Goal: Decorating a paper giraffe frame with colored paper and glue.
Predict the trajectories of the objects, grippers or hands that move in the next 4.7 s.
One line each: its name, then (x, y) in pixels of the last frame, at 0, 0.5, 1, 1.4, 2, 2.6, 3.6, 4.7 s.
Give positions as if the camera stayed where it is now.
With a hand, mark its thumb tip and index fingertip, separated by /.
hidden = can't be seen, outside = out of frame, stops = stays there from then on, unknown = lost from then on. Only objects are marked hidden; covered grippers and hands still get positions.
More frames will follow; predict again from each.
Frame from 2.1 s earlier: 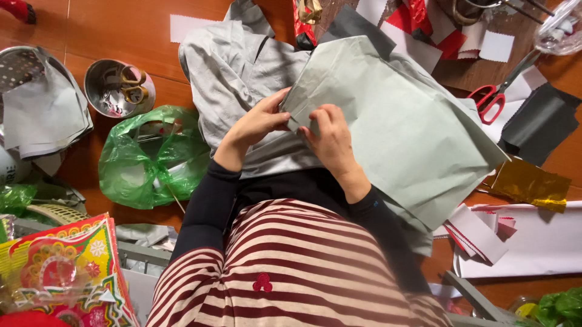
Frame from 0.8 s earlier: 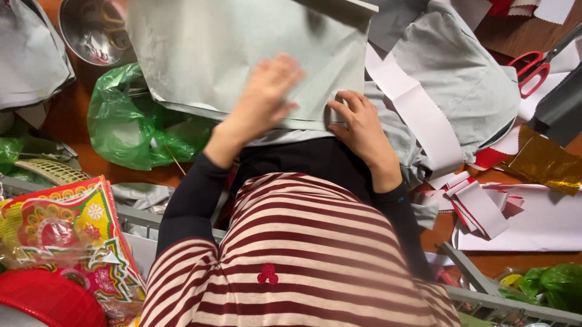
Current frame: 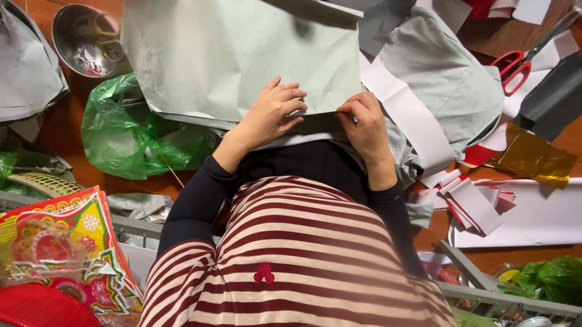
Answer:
large pale green paper sheet: (241, 59) (245, 57) (248, 56) (250, 54) (247, 63) (254, 55) (260, 69) (259, 56)
left hand: (302, 121)/(304, 109) (301, 119)/(302, 105) (291, 110)/(302, 102) (292, 113)/(308, 102) (300, 113)/(307, 106) (305, 112)/(302, 105) (299, 102)/(297, 98) (296, 109)/(295, 108)
right hand: (338, 113)/(341, 111) (341, 109)/(344, 107) (348, 105)/(349, 102) (351, 104)/(344, 101) (336, 108)/(338, 107) (338, 109)/(339, 106) (362, 81)/(369, 67) (307, 107)/(306, 107)

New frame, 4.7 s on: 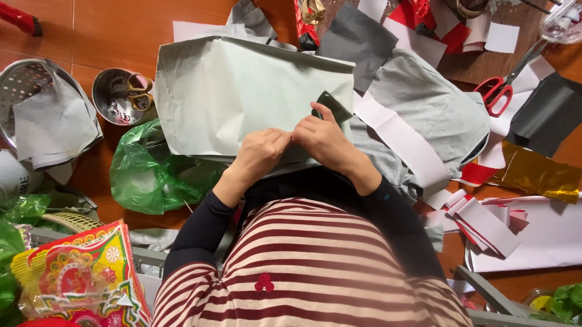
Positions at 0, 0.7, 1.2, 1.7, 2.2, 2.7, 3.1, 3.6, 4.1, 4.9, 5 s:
large pale green paper sheet: (250, 98) (254, 111) (267, 106) (265, 109) (264, 114) (259, 101) (263, 108) (261, 107) (247, 101) (255, 98) (254, 98)
smaller teal green paper piece: hidden (342, 27) (354, 36) (418, 35) (390, 47) (394, 62) (379, 90) (405, 85) (469, 21) (413, 66) (429, 55)
left hand: (287, 140)/(286, 140) (291, 160)/(292, 151) (305, 57)/(314, 11) (319, 62)/(314, 55) (329, 65)/(322, 62) (331, 68)/(322, 66) (334, 73)/(329, 67) (348, 84)/(340, 80) (338, 111)/(330, 98) (318, 98)/(346, 86) (320, 97)/(346, 87)
right hand: (296, 138)/(295, 138) outside outside outside (404, 12)/outside (325, 65)/(331, 61) (349, 41)/(349, 43) (379, 31)/(389, 22) outside (347, 103)/(352, 79) (348, 98)/(359, 88)

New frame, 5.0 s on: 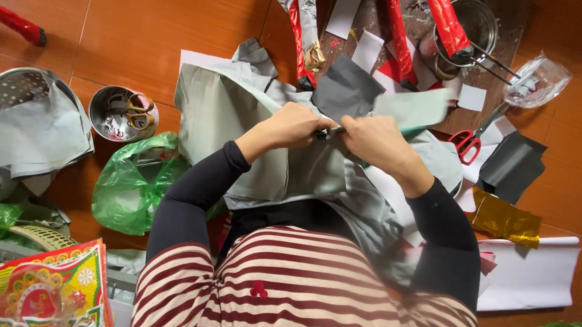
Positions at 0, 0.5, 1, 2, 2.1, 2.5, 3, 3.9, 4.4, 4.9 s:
large pale green paper sheet: (250, 127) (249, 130) (246, 120) (85, 25) (119, 26) (154, 16) stops
smaller teal green paper piece: (409, 111) (418, 125) (409, 134) (390, 150) (383, 148) (377, 122) (378, 107) (322, 73) (314, 56) (307, 54)
left hand: (313, 133)/(336, 127) (329, 138)/(340, 131) (336, 165)/(340, 162) (51, 64)/(43, 47) (51, 56)/(49, 40) (178, 70)/(190, 67) (328, 108)/(331, 102) (315, 58)/(320, 44) (311, 21)/(306, 36) (307, 22)/(305, 39)
right hand: (339, 139)/(348, 130) (344, 139)/(350, 135) (367, 169)/(367, 164) (401, 126)/(399, 124) (404, 123)/(400, 123) (466, 102)/(449, 92) (447, 111)/(471, 99) (338, 33)/(345, 29) outside/(333, 4) (310, 19)/(328, 1)

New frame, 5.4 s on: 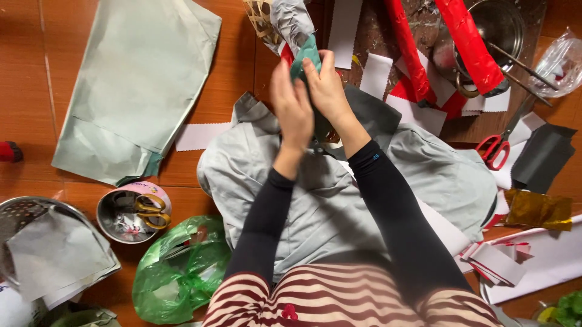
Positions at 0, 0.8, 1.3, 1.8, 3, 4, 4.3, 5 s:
smaller teal green paper piece: (306, 68) (318, 94) (310, 84) (312, 89) (309, 87) (310, 85) (309, 84) (302, 80)
paper giraffe frame with red legs: (286, 23) (288, 37) (289, 44) (289, 49) (294, 45) (294, 45) (292, 48) (286, 46)
left hand: (303, 79)/(287, 63) (313, 90)/(315, 82) (313, 91)/(314, 80) (319, 92)/(313, 81) (320, 97)/(316, 88) (314, 91)/(315, 87) (325, 97)/(313, 80) (311, 87)/(306, 82)
right hand: (306, 58)/(316, 52) (356, 95)/(343, 96) (322, 129)/(318, 104) (327, 128)/(328, 113) (338, 116)/(338, 117) (313, 143)/(306, 127) (312, 153)/(307, 135) (319, 135)/(325, 133)

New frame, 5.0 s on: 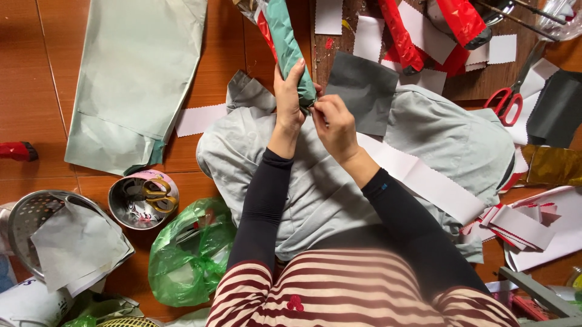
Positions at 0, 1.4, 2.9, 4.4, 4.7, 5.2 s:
smaller teal green paper piece: (289, 53) (291, 54) (296, 61) (305, 69) (305, 66) (301, 62)
dark gray paper square: (361, 93) (357, 94) (325, 104) (314, 126) (327, 122) (328, 118)
paper giraffe frame with red legs: (264, 15) (268, 14) (262, 5) (280, 22) stops
left hand: (299, 59)/(295, 56) (297, 59)/(302, 65) (299, 76)/(294, 64) (290, 130)/(274, 120) (304, 120)/(290, 106) (296, 105)/(292, 97)
right hand: (314, 109)/(318, 106) (368, 105)/(400, 81) (330, 95)/(321, 91) (320, 93)/(309, 90) (320, 94)/(308, 90) (315, 93)/(306, 92)

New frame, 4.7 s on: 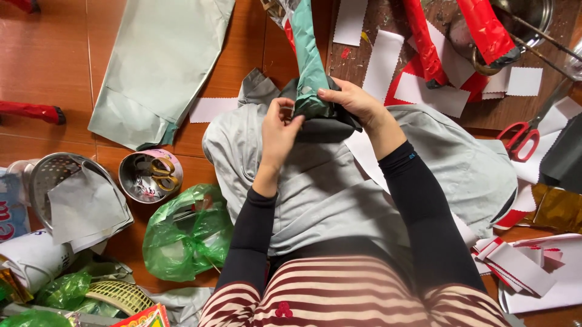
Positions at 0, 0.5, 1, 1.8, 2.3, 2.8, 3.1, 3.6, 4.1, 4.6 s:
smaller teal green paper piece: (310, 62) (307, 58) (306, 57) (305, 55) (308, 59) (303, 59) (302, 58) (297, 35) (301, 31) (299, 38)
dark gray paper square: (323, 120) (326, 116) (323, 117) (315, 112) (320, 118) (315, 106) (315, 100) (301, 82) (305, 86) (319, 91)
paper giraffe frame with red legs: (291, 15) (289, 14) (286, 14) (287, 15) (290, 21) (291, 27) (290, 25) (285, 14) (289, 8) (284, 10)
left hand: (303, 115)/(291, 100) (299, 99)/(296, 91) (299, 89)/(300, 88) (290, 118)/(292, 109) (292, 107)/(310, 103) (289, 100)/(306, 93) (285, 96)/(308, 91) (306, 95)/(308, 87) (308, 90)/(310, 82) (304, 84)/(301, 67)
right hand: (320, 91)/(310, 86) (316, 90)/(309, 88) (315, 88)/(308, 86) (316, 85)/(307, 77) (316, 91)/(310, 75) (319, 119)/(313, 96) (327, 123)/(322, 110) (315, 78)/(325, 71) (305, 57)/(319, 36) (303, 68)/(308, 41)

